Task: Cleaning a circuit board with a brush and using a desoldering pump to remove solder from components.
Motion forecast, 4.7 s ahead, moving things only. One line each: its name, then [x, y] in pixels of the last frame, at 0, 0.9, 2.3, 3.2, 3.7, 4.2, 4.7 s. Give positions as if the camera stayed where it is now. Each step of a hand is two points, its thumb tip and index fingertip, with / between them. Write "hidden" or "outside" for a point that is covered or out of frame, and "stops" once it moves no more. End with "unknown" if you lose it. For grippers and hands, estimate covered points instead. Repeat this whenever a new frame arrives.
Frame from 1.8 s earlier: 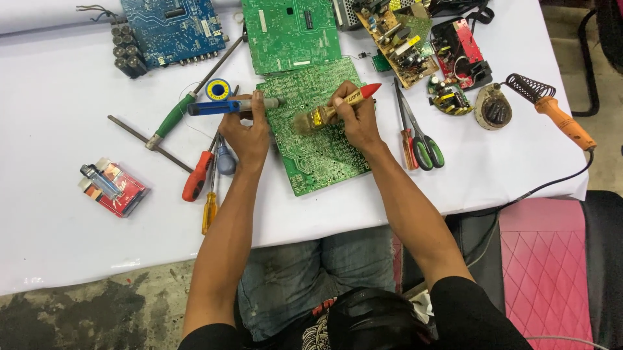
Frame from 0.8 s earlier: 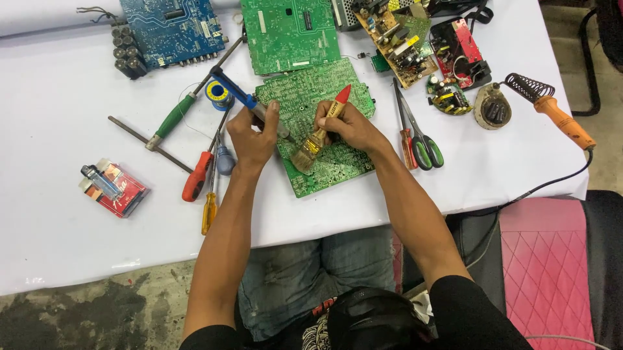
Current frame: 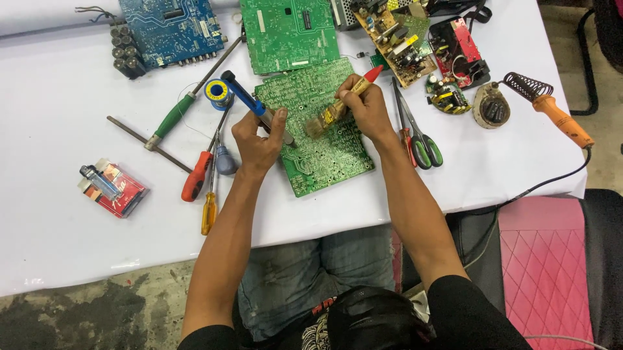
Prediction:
wooden brush with red tip: [341, 105] [345, 91] [355, 80] [357, 87] [352, 90] [366, 95] [369, 105]
blue and silver desoldering pump: [260, 110] [262, 111] [270, 120] [271, 121] [275, 122] [269, 124] [276, 130]
left hand: [282, 108]/[277, 120] [293, 112]/[282, 103] [290, 106]/[284, 99] [295, 108]/[287, 101] [297, 109]/[289, 100] [291, 110]/[284, 103] [296, 113]/[290, 109]
right hand: [342, 90]/[339, 94] [347, 81]/[344, 87] [360, 73]/[355, 76] [359, 78]/[356, 84] [351, 81]/[348, 86] [368, 86]/[362, 92] [377, 97]/[370, 104]

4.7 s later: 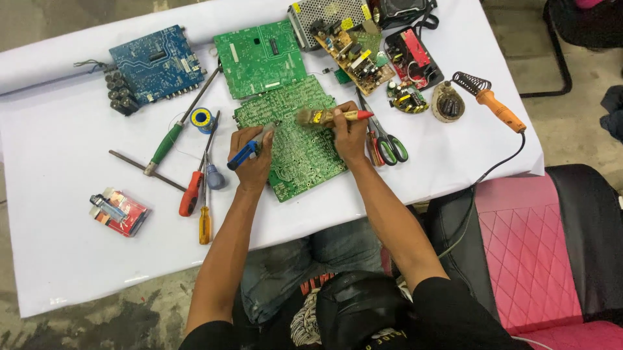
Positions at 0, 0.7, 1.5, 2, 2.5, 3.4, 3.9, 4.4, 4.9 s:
wooden brush with red tip: [331, 116] [337, 125] [339, 114] [345, 115] [341, 119] [330, 124] [332, 111] [308, 115] [310, 111]
blue and silver desoldering pump: [252, 147] [264, 163] [268, 163] [270, 163] [272, 164] [272, 160] [269, 159] [254, 153] [249, 128]
left hand: [268, 130]/[262, 127] [283, 149]/[276, 146] [287, 149]/[279, 145] [290, 151]/[282, 145] [291, 151]/[282, 146] [292, 150]/[283, 142] [290, 148]/[281, 141] [271, 139]/[263, 132] [262, 117]/[254, 108]
right hand: [336, 108]/[332, 114] [341, 116]/[338, 122] [346, 109]/[340, 113] [349, 110]/[346, 115] [347, 114]/[345, 117] [333, 120]/[332, 119] [334, 112]/[332, 108] [307, 121]/[303, 111] [306, 115]/[301, 107]

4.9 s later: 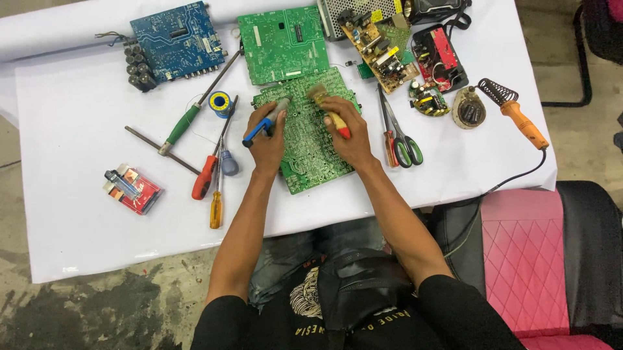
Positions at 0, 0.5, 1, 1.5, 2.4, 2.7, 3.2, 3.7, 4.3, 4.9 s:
wooden brush with red tip: [330, 112] [327, 120] [323, 126] [325, 130] [328, 144] [337, 143] [350, 140] [355, 143] [368, 128] [381, 117]
blue and silver desoldering pump: [267, 122] [261, 129] [256, 131] [252, 130] [259, 132] [265, 134] [270, 137] [277, 140] stops
left hand: [281, 112]/[274, 102] [276, 116]/[270, 112] [275, 117]/[267, 117] [268, 120]/[263, 121] [277, 128]/[272, 131] [285, 134]/[280, 134] [290, 131]/[283, 129] [298, 136]/[292, 132] stops
right hand: [326, 115]/[321, 107] [323, 124]/[320, 116] [320, 127]/[319, 123] [319, 130]/[318, 128] [321, 144]/[318, 142] [333, 141]/[331, 141] [346, 137]/[343, 136] [350, 141]/[348, 139] [362, 129]/[364, 120] [374, 128]/[372, 111]

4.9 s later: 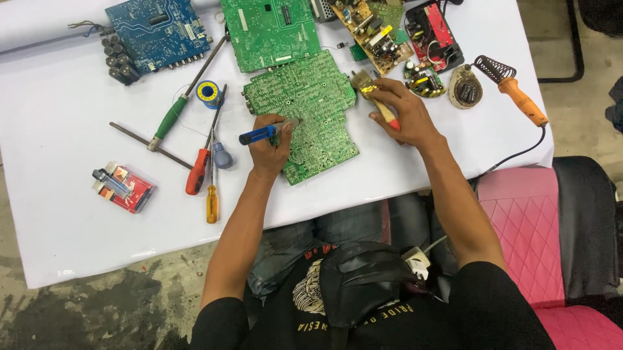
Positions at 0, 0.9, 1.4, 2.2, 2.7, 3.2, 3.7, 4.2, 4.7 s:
wooden brush with red tip: [376, 100] [352, 99] [371, 99] [373, 92] stops
blue and silver desoldering pump: [269, 131] [265, 144] [259, 140] [270, 139] [266, 140] [265, 142] [265, 142] [247, 126] [243, 118]
black and green scissors: [392, 109] [392, 109] [392, 109] [392, 109] [416, 101] [415, 102] [419, 101] [368, 129] [313, 143]
left hand: [289, 123]/[283, 119] [282, 131]/[275, 125] [275, 127]/[269, 122] [287, 128]/[278, 123] [285, 128]/[276, 122] [283, 128]/[275, 122] [283, 129]/[274, 123] [264, 113]/[266, 108] [232, 109]/[250, 106]
right hand: [369, 112]/[366, 94] [350, 111]/[347, 103] [358, 137]/[366, 104] [327, 133]/[325, 119] [418, 109]/[418, 102] [426, 122]/[432, 104] [430, 124]/[441, 109] [384, 146]/[388, 130] [334, 146]/[331, 136]

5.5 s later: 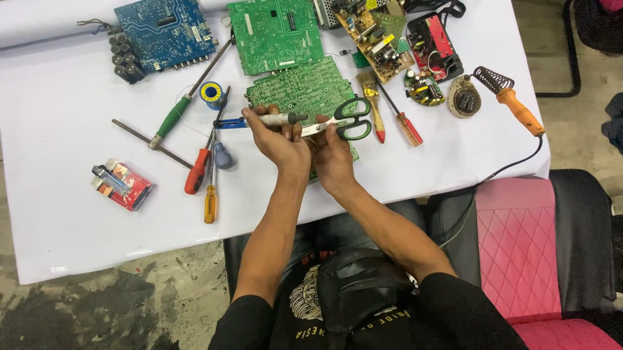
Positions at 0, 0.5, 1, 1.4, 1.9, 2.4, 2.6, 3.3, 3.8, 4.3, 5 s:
blue and silver desoldering pump: [257, 121] [250, 116] [272, 129] [276, 133] [262, 122] [268, 126] [268, 128] [269, 128] [267, 127] [267, 128] [263, 121]
black and green scissors: [331, 122] [372, 108] [360, 95] [355, 107] [349, 107] [355, 107] [357, 113] [353, 114] stops
left hand: [243, 112]/[262, 109] [261, 104]/[266, 100] [289, 118]/[283, 112] [293, 123]/[286, 115] [280, 112]/[274, 106] [285, 116]/[280, 110] [287, 118]/[280, 111] [288, 119]/[281, 112] [287, 119]/[281, 113] [288, 120]/[278, 112] [280, 115]/[273, 104]
right hand: [331, 124]/[316, 118] [371, 104]/[357, 101] [343, 93]/[343, 89] [341, 100]/[339, 95] [337, 99]/[335, 93] [343, 100]/[337, 96] [344, 108]/[337, 106] [342, 110]/[335, 108] [339, 111]/[336, 109] [336, 114]/[332, 108] [341, 109]/[334, 103]

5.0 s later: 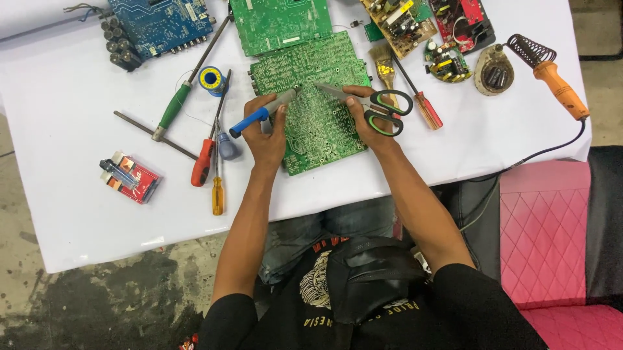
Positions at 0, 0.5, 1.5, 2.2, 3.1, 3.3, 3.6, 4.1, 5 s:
blue and silver desoldering pump: [264, 113] [281, 116] [282, 119] [277, 116] [271, 116] [267, 115] [271, 119] [261, 114] [255, 113]
left hand: [282, 104]/[274, 94] [299, 112]/[290, 101] [299, 111]/[291, 100] [296, 112]/[286, 101] [292, 111]/[283, 103] [287, 109]/[279, 103] [289, 109]/[281, 102] [281, 105]/[270, 98] [271, 101]/[262, 93]
right hand: [349, 95]/[342, 89] [351, 96]/[342, 92] [349, 99]/[344, 93] [351, 95]/[343, 91] [352, 96]/[345, 91] [354, 94]/[346, 91] [354, 93]/[347, 87] [340, 94]/[335, 83] [334, 100]/[335, 88]

